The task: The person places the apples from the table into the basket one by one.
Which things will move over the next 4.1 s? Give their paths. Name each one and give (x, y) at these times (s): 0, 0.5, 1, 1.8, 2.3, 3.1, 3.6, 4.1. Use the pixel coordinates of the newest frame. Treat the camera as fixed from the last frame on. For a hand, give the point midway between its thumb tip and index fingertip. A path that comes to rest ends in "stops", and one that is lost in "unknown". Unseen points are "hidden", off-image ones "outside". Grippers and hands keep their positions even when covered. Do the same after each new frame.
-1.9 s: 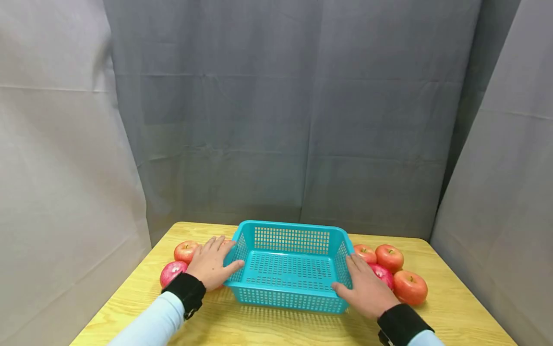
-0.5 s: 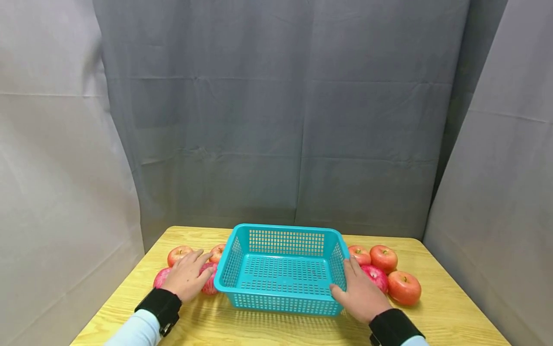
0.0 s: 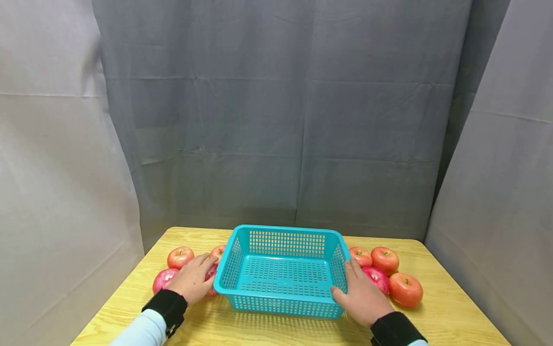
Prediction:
dark red apple: (207, 281) (207, 280) (207, 280) (205, 276) (204, 271) (204, 256) (214, 246) (226, 237)
left hand: (230, 263) (235, 268) (234, 270) (232, 270) (224, 264) (223, 250) (232, 240) (244, 233)

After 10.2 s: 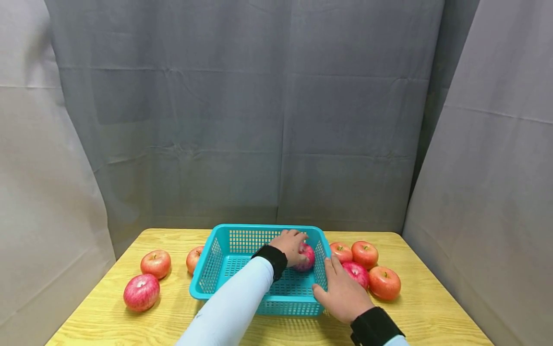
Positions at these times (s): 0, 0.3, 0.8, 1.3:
left hand: (314, 245) (311, 243) (300, 238) (286, 235)

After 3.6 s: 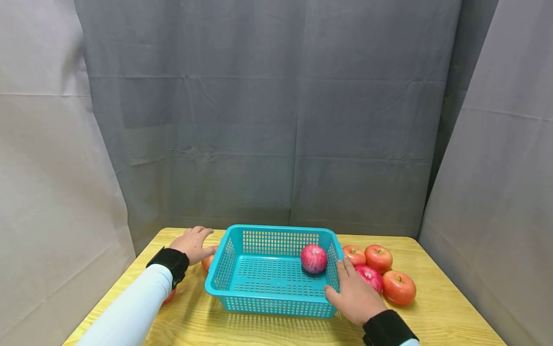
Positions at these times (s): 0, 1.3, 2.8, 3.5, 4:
orange-red apple: (213, 259) hidden (211, 257) (207, 255) (203, 251)
left hand: (225, 238) (230, 248) (232, 251) (226, 247) (221, 244)

